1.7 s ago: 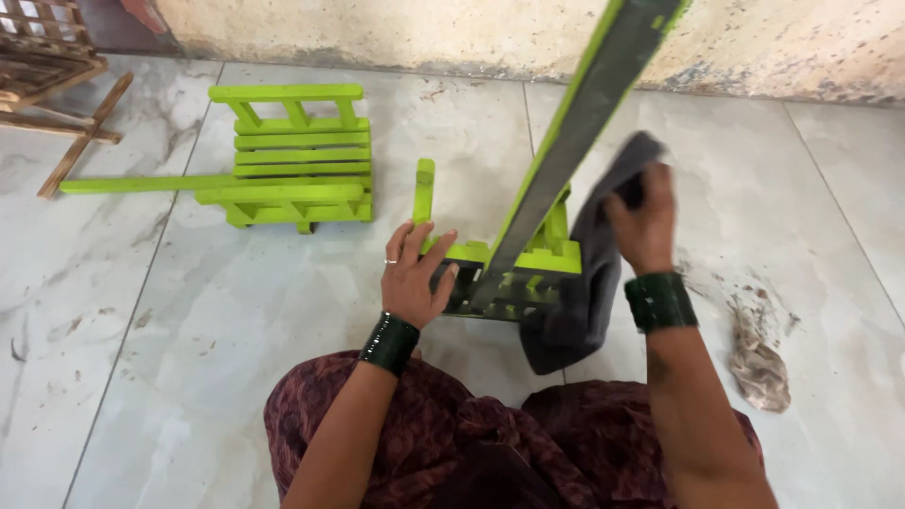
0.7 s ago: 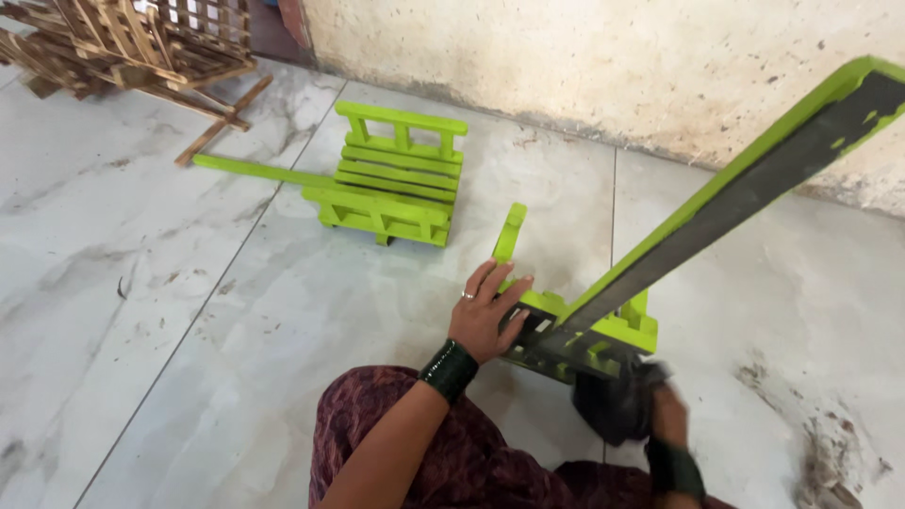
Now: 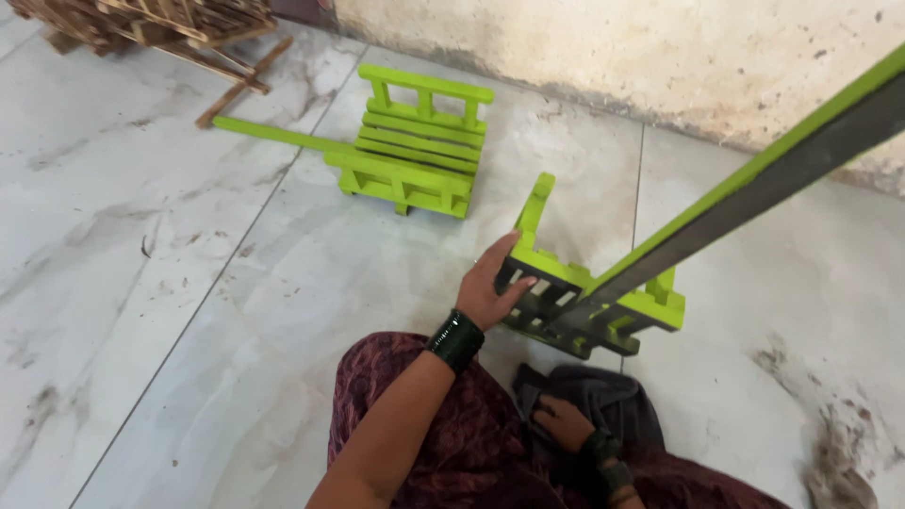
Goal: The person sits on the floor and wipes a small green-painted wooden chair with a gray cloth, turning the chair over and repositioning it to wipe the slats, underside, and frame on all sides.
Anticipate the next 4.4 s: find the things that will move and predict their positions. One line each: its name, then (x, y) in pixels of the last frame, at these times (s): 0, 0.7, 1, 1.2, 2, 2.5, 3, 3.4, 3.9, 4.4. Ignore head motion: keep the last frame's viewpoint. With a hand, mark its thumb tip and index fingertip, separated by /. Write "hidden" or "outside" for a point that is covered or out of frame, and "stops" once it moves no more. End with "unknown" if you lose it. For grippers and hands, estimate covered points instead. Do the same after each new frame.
green wooden cart-like chair with a long pole: (585, 290) (583, 301) (582, 298) (589, 302) (594, 300) (620, 295) (618, 296) (636, 312) (603, 309) (593, 309)
dark gray cloth: (601, 406) (595, 413) (592, 412) (584, 407) (549, 361) (538, 303) (540, 313) (544, 308) (499, 370) (615, 392)
left hand: (533, 279)/(514, 231) (532, 286)/(514, 229) (534, 290)/(515, 233) (543, 302)/(519, 251) (533, 299)/(527, 247) (516, 296)/(527, 254) (519, 298)/(528, 256) (523, 300)/(535, 258) (537, 300)/(537, 256) (530, 298)/(528, 249)
right hand: (529, 411)/(527, 400) (526, 408)/(530, 392) (525, 406)/(525, 381) (534, 402)/(528, 364) (565, 343)/(557, 311) (515, 215)/(540, 181) (539, 210)/(540, 192) (553, 216)/(563, 184) (503, 383)/(506, 340) (658, 353)/(669, 330)

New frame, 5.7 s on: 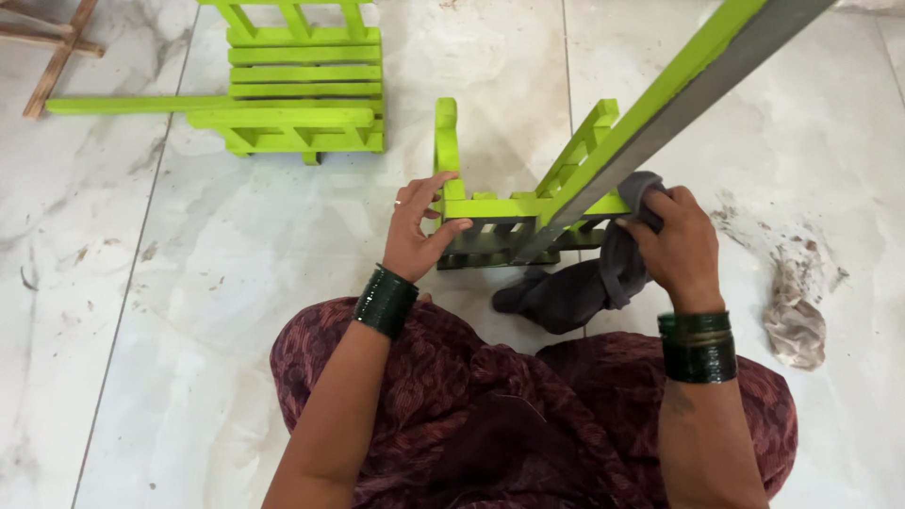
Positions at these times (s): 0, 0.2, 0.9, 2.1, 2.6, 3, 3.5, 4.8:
dark gray cloth: (597, 280) (592, 278) (577, 299) (528, 301) (516, 288) (513, 294) (510, 293) (503, 273)
left hand: (470, 226)/(455, 174) (472, 224)/(455, 173) (475, 221)/(458, 169) (479, 221)/(460, 169) (480, 222)/(463, 170) (477, 221)/(462, 169) (435, 192)/(460, 172) (463, 201)/(469, 171)
right hand: (623, 221)/(637, 199) (630, 221)/(639, 210) (530, 275)/(553, 250) (456, 284)/(487, 252) (473, 279)/(502, 241) (474, 286)/(487, 251) (474, 285)/(489, 248) (481, 265)/(530, 235)

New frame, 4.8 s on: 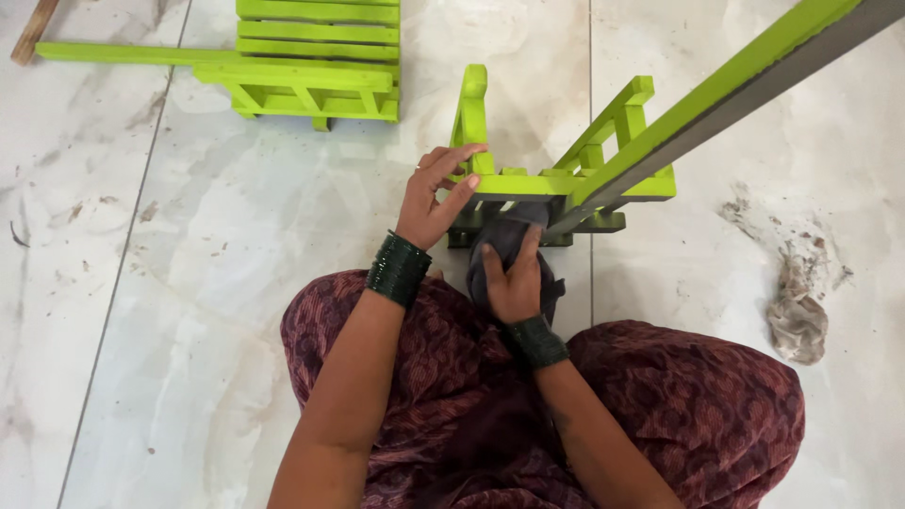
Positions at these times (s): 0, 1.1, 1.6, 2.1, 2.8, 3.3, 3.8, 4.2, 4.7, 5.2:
green wooden cart-like chair with a long pole: (561, 194) (558, 191) (558, 190) (560, 191) (547, 190) (542, 192) (535, 190) stops
dark gray cloth: (509, 254) (496, 250) (491, 257) (490, 258) (502, 278) (545, 277) (518, 286) (511, 278) (510, 284) (505, 283)
left hand: (477, 178)/(484, 147) (473, 179)/(481, 147) (474, 180)/(480, 146) (474, 181)/(480, 147) (464, 180)/(467, 144) (461, 183)/(463, 147) (432, 208)/(413, 159) (461, 229)/(439, 165) stops
right hand: (487, 246)/(538, 218) (482, 253)/(509, 220) (475, 261)/(503, 222) (479, 266)/(508, 229) (537, 265)/(564, 232) (594, 258)/(635, 230) (551, 278)/(569, 251) (541, 260)/(555, 234) (539, 282)/(543, 256) (551, 226)/(565, 218)

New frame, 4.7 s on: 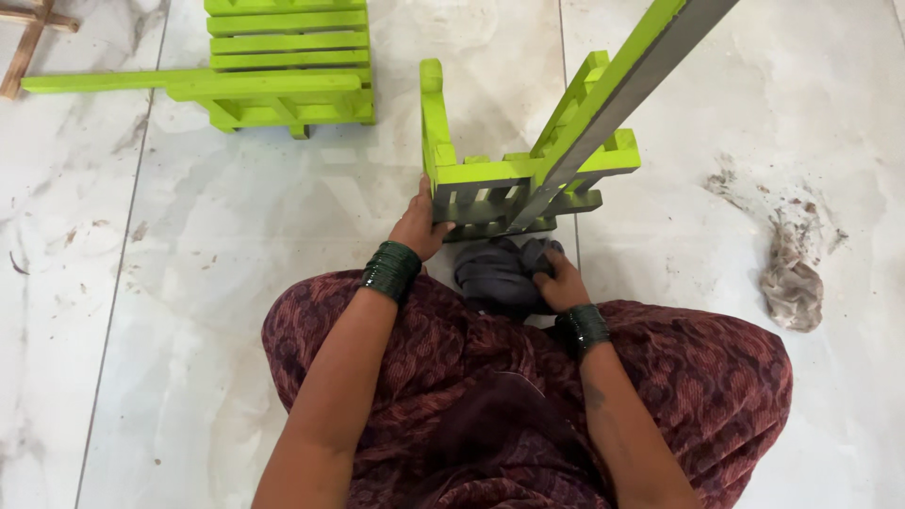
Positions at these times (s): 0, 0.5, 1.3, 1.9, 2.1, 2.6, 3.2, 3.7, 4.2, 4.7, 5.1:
green wooden cart-like chair with a long pole: (525, 178) (525, 175) (527, 175) (534, 173) (538, 175) (544, 173) (547, 173) (554, 175) (544, 173) (546, 168) (547, 166)
dark gray cloth: (505, 276) (499, 275) (499, 275) (502, 278) (510, 284) (509, 286) (533, 277) (544, 272) (564, 280) (556, 282) (539, 286)
left hand: (453, 224)/(421, 167) (454, 221)/(422, 163) (455, 220)/(424, 161) (459, 220)/(427, 163) (461, 222)/(428, 164) (463, 224)/(430, 168) (471, 201)/(432, 168) (464, 208)/(435, 166) (460, 207)/(432, 167) (466, 202)/(435, 161) (471, 195)/(452, 162)
right hand: (534, 271)/(538, 246) (541, 214)/(555, 206) (522, 217)/(507, 223) (506, 275)/(525, 252) (539, 282)/(546, 280) (524, 270)/(532, 271) (452, 282)/(452, 241) (483, 253)/(461, 224) (508, 255)/(513, 227) (529, 267)/(529, 237) (617, 176)/(676, 121)

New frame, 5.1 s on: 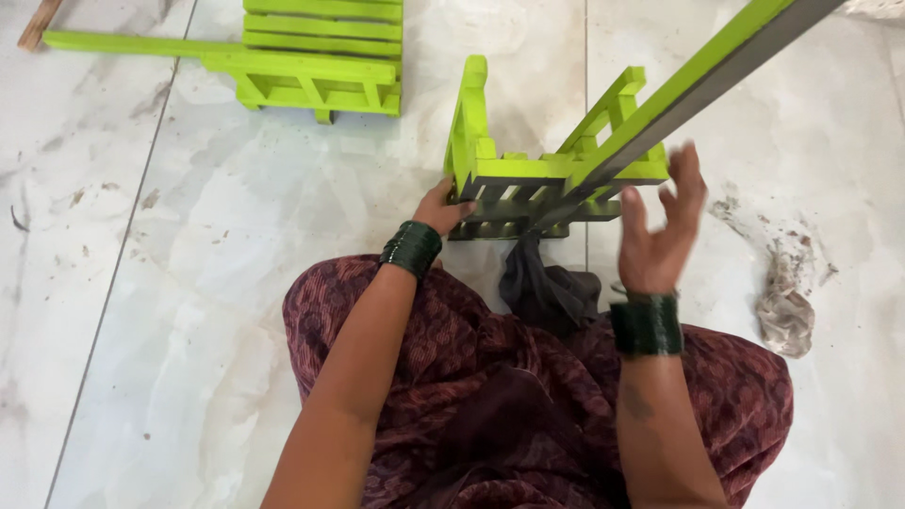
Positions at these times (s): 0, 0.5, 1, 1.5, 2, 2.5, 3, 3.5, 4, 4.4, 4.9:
green wooden cart-like chair with a long pole: (554, 178) (539, 165) (509, 154) (511, 163) (532, 158) (529, 157) (525, 155) (524, 157) (517, 158) stops
dark gray cloth: (547, 290) (547, 290) (547, 290) (547, 290) (547, 290) (546, 292) (565, 226) (657, 248) (542, 209) (536, 261) (539, 270)
left hand: (481, 199)/(464, 165) (469, 183)/(447, 140) (505, 209)/(483, 133) (512, 198)/(504, 130) (478, 185)/(429, 123) (478, 188)/(449, 135) (474, 185)/(446, 136) (479, 187)/(441, 126) (464, 184)/(429, 131) (466, 187)/(431, 137) (455, 180)/(427, 131)
right hand: (631, 192)/(692, 144) (658, 133)/(658, 136) (702, 137)/(671, 134) (623, 147)/(610, 153) (621, 167)/(604, 173) (525, 284)/(528, 275) (644, 187)/(642, 172) (700, 176)/(754, 143) (530, 168)/(553, 141) (520, 294)/(516, 261) (468, 317)/(465, 285)

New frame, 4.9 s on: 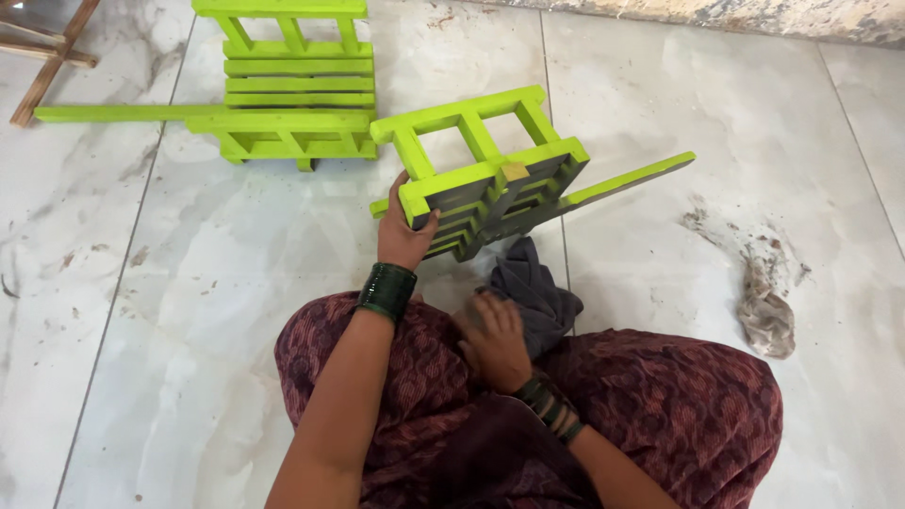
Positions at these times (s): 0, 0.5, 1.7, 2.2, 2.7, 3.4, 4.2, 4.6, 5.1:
dark gray cloth: (529, 294) (529, 294) (542, 305) (548, 272) (540, 305) (523, 310) (515, 305) (497, 307) (509, 305)
left hand: (437, 213)/(406, 169) (429, 198)/(401, 163) (423, 228)/(405, 186) (439, 230)/(422, 187) (435, 230)/(416, 187) (427, 230)/(412, 190) (413, 224)/(397, 189) stops
right hand: (462, 346)/(456, 315) (461, 342)/(471, 331) (507, 310)/(499, 289) (507, 251)/(532, 216) (491, 312)/(499, 296) (506, 289)/(513, 281) (481, 288)/(490, 289) (508, 298)/(519, 283) (557, 282)/(566, 285)

